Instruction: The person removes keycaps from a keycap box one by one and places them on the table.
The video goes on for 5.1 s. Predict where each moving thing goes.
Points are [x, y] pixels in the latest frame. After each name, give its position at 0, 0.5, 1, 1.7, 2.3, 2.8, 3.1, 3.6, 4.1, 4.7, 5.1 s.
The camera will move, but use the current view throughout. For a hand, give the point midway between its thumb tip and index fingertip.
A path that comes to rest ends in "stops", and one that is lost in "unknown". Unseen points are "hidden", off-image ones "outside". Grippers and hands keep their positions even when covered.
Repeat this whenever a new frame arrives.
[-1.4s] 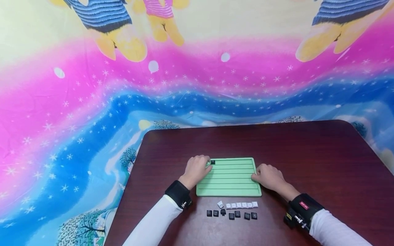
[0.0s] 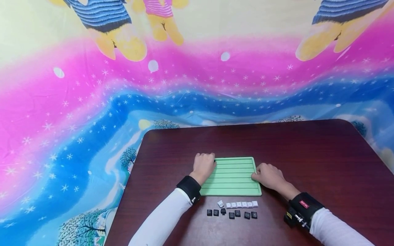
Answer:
black keycap: [215, 161] [215, 160] [216, 160] [215, 160] [213, 161] [211, 162] [208, 164] [206, 166] [204, 169] [202, 174] [201, 176]
left hand: [216, 162] [214, 162] [217, 162] [214, 160] [213, 162] [210, 164] [209, 165] [208, 166] [204, 171] [203, 175] [202, 176]

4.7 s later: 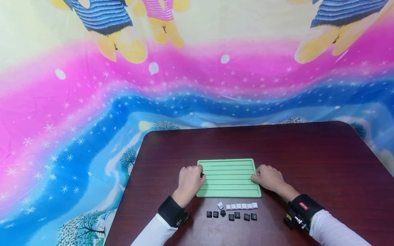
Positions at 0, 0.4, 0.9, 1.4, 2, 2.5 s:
black keycap: [202, 175] [200, 178] [200, 185] [199, 194] [200, 199] [200, 206]
left hand: [203, 176] [202, 177] [200, 186] [200, 196] [201, 202] [200, 209]

